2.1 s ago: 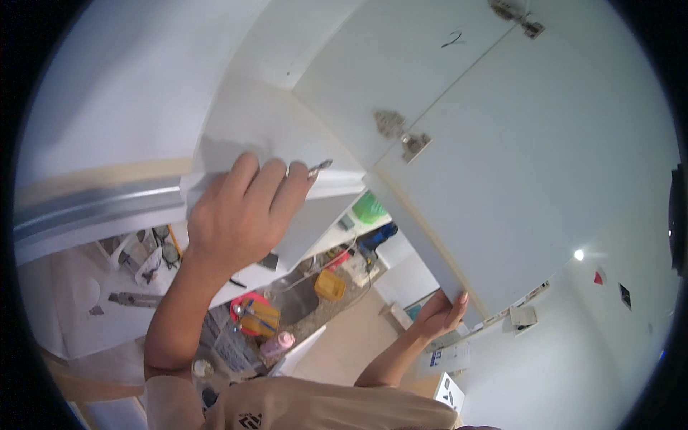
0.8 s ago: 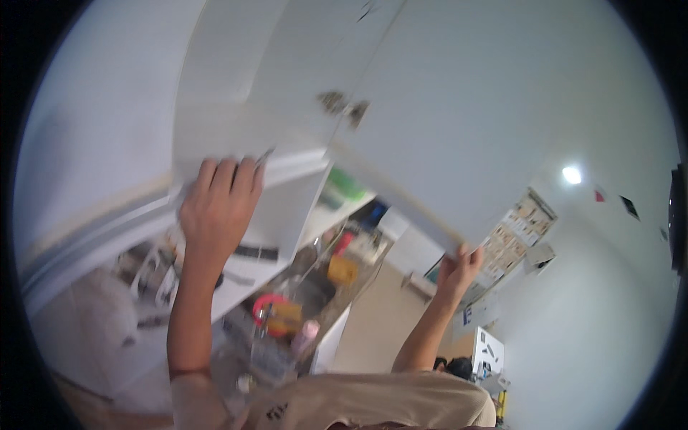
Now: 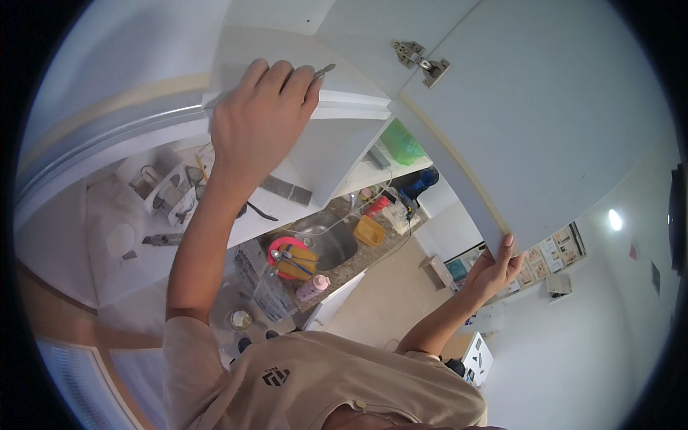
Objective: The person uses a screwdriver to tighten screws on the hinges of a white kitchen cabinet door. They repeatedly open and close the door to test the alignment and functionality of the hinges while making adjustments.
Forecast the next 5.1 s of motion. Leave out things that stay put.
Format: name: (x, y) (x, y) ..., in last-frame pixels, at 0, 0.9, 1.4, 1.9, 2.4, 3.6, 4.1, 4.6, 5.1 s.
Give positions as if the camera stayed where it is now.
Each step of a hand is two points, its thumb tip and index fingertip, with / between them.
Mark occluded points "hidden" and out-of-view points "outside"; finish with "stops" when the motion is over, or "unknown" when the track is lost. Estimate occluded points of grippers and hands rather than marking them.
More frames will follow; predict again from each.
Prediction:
stubby black screwdriver: (320, 73) (375, 29) (382, 39) (390, 43) (391, 42) (389, 41) (394, 44) (393, 45) (367, 39)
white cabinet door: (537, 124) (511, 132) (508, 136) (502, 139) (503, 139) (509, 135) stops
left hand: (317, 84)/(306, 78) (381, 35)/(384, 31) (380, 41)/(386, 39) (378, 42)/(385, 39) (372, 39)/(370, 35) (384, 42)/(380, 40) (387, 41)/(371, 41) (378, 45)/(365, 43) (382, 42)/(377, 47)

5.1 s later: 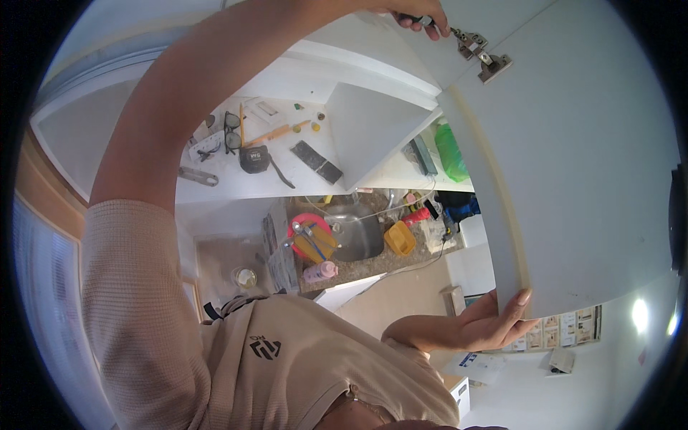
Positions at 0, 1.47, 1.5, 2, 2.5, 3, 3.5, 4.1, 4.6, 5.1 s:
stubby black screwdriver: (427, 21) (451, 32) (449, 33) (407, 60) (227, 232) (192, 217) (165, 179) (74, 235) (78, 324) (92, 238)
white cabinet door: (568, 161) (568, 162) (567, 161) (564, 166) (520, 134) (382, 55) (406, 6) outside outside outside
left hand: (441, 27)/(437, 33) (438, 28)/(432, 29) (439, 28)/(433, 29) (465, 0)/(422, 12) (285, 285)/(292, 167) (235, 224)/(220, 141) (204, 155)/(185, 105) (30, 203)/(35, 167) unknown
right hand: (529, 298)/(546, 292) (525, 298)/(545, 289) (524, 298)/(545, 288) (485, 318)/(533, 288) (332, 286)/(459, 211) (262, 207)/(337, 125) (319, 205)/(416, 146) (367, 127)/(404, 115) (377, 131)/(400, 116) (381, 129)/(398, 117)

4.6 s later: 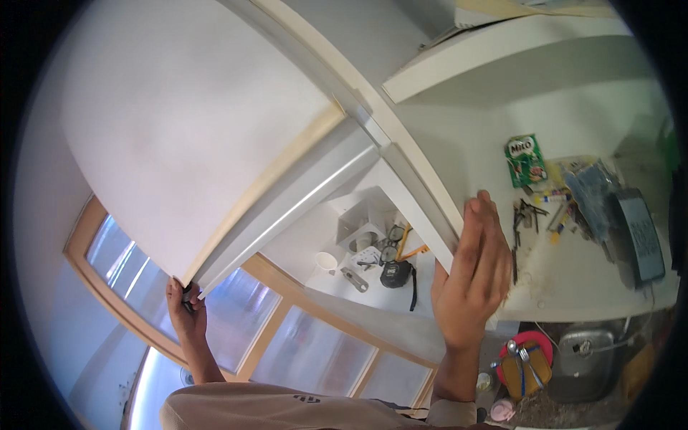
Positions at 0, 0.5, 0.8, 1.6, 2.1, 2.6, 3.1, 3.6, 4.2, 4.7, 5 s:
stubby black screwdriver: (188, 300) (200, 286) (207, 277) (224, 255) (231, 245) (236, 226) (243, 226) (244, 221) (256, 222) (268, 214) (264, 214)
white cabinet door: (199, 129) (195, 130) (204, 123) (224, 115) (225, 109) (250, 107) (261, 103) (249, 133) (166, 171) stops
left hand: (170, 279)/(179, 279) (185, 260)/(192, 259) (194, 248)/(201, 244) (213, 229)/(219, 226) (222, 220)/(224, 220) (231, 210)/(235, 209) (246, 210)/(241, 203) (252, 205)/(242, 198) (266, 216)/(254, 206) (272, 211)/(260, 201) (265, 211)/(258, 203)
right hand: (467, 235)/(474, 198) (461, 232)/(468, 201) (463, 234)/(469, 202) (464, 237)/(471, 205) (459, 240)/(474, 203) (457, 245)/(482, 204) (459, 236)/(470, 202) (461, 224)/(468, 189) (487, 225)/(523, 190) (503, 226)/(540, 188) (509, 221)/(548, 186)

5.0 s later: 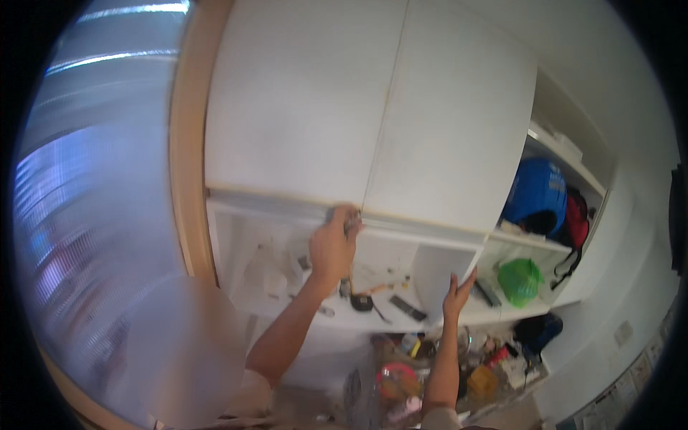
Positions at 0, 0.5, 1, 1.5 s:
stubby black screwdriver: (350, 224) (341, 229) (296, 372) outside
left hand: (357, 222)/(349, 211) (357, 229)/(343, 213) (304, 366)/(308, 370) (289, 429)/outside

